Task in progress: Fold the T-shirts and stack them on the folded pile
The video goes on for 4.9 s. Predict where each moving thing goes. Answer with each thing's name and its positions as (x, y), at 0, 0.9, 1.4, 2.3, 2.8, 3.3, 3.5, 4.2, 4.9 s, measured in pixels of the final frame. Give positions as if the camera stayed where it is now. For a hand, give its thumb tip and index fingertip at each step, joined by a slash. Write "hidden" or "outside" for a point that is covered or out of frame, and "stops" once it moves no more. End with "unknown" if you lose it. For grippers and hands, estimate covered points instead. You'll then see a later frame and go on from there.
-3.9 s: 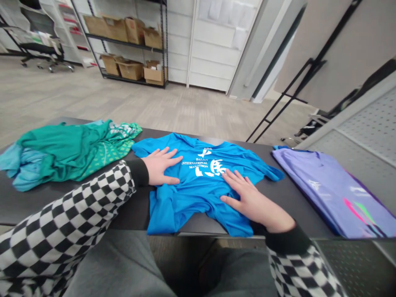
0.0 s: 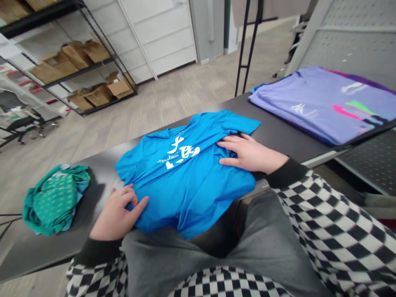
blue marathon T-shirt: (184, 169) (189, 169) (194, 170) (196, 170) (196, 168) (196, 166) (195, 165) (193, 163) (195, 168)
left hand: (147, 199)/(135, 209) (154, 193)/(147, 173) (151, 155)/(150, 145) (153, 154)/(147, 143) (154, 155)/(145, 143) (160, 160)/(155, 145) (127, 166)/(127, 159) (104, 175)/(96, 172) (125, 169)/(119, 163)
right hand: (219, 162)/(214, 146) (225, 179)/(218, 156) (210, 124)/(208, 119) (210, 127)/(207, 115) (210, 130)/(211, 115) (206, 129)/(205, 116) (207, 128)/(206, 115) (206, 127)/(206, 116) (204, 128)/(206, 114)

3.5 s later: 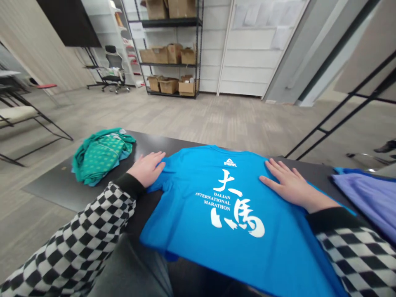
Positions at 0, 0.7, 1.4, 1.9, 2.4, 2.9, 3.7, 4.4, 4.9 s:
blue marathon T-shirt: (228, 206) (228, 204) (225, 208) (228, 215) (231, 211) (227, 212) (220, 207) stops
left hand: (166, 163)/(168, 154) (145, 159)/(141, 151) (162, 163)/(160, 153) (294, 171)/(296, 170) (286, 180)/(288, 175) (287, 180)/(285, 176) (258, 171)/(253, 155) (282, 178)/(279, 166) (287, 189)/(286, 171)
right hand: (261, 176)/(264, 161) (261, 175)/(264, 161) (260, 176)/(266, 160) (267, 180)/(272, 152) (268, 184)/(276, 153) (267, 185)/(271, 156) (267, 182)/(270, 167) (307, 177)/(310, 187) (303, 179)/(304, 182)

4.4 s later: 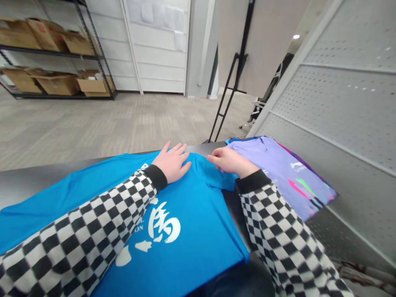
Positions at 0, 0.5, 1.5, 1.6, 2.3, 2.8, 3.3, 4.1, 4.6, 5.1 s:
blue marathon T-shirt: (145, 223) (146, 224) (150, 223) (150, 221) (148, 222) (154, 225) (150, 223) (154, 227) (152, 225) (150, 224)
left hand: (191, 164)/(190, 153) (196, 173)/(195, 156) (193, 171)/(192, 154) (183, 165)/(187, 150) (106, 176)/(110, 160) (126, 180)/(122, 157) (126, 180)/(129, 160) (127, 188)/(131, 164) unknown
right hand: (207, 156)/(211, 163) (207, 158)/(209, 160) (226, 166)/(228, 168) (225, 166)/(227, 167) (171, 160)/(170, 154) (165, 168)/(166, 150) (163, 168)/(161, 152) (161, 182)/(164, 164) unknown

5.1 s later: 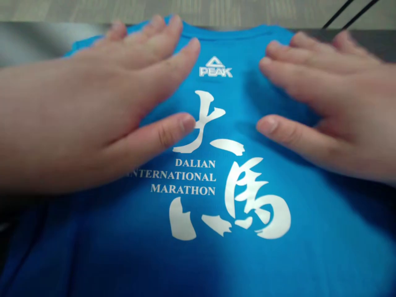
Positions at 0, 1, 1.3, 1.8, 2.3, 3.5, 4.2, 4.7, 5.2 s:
left hand: (185, 127)/(198, 58) (194, 191)/(221, 115) (197, 199)/(215, 117) (195, 200)/(216, 117) (199, 191)/(216, 111) (196, 183)/(212, 113) (207, 120)/(242, 95) unknown

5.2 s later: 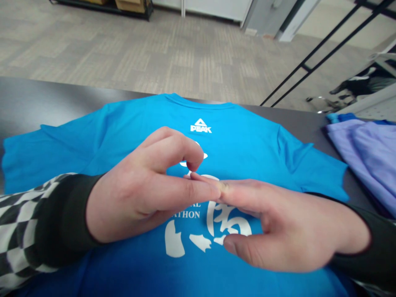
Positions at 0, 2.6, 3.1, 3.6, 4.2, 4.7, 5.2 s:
blue marathon T-shirt: (202, 214) (202, 214) (195, 203) (195, 202) (167, 221) (164, 219) (164, 190)
left hand: (200, 189)/(219, 193) outside/(89, 282) (20, 190)/(48, 164) (27, 192)/(40, 170) (17, 195)/(32, 175) (5, 194)/(27, 174) unknown

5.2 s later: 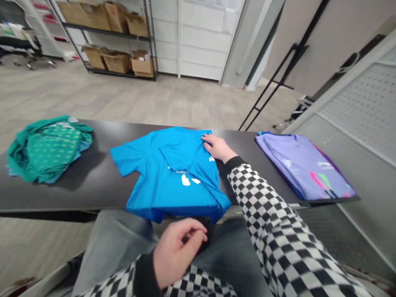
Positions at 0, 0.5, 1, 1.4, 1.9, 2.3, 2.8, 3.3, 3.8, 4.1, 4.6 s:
left hand: (201, 229)/(204, 233) (238, 221)/(229, 216) (236, 214)/(230, 227) (213, 214)/(216, 224) (196, 224)/(201, 221) (202, 236)/(201, 239) (185, 177)/(188, 176) (165, 158)/(167, 149) (175, 162)/(174, 149) (169, 162)/(167, 149) (128, 146)/(124, 141)
right hand: (204, 144)/(200, 139) (203, 144)/(200, 139) (203, 144)/(200, 139) (204, 144)/(199, 139) (203, 143)/(202, 136) (203, 143)/(202, 136) (204, 141)/(202, 135) (204, 139)/(206, 131) stops

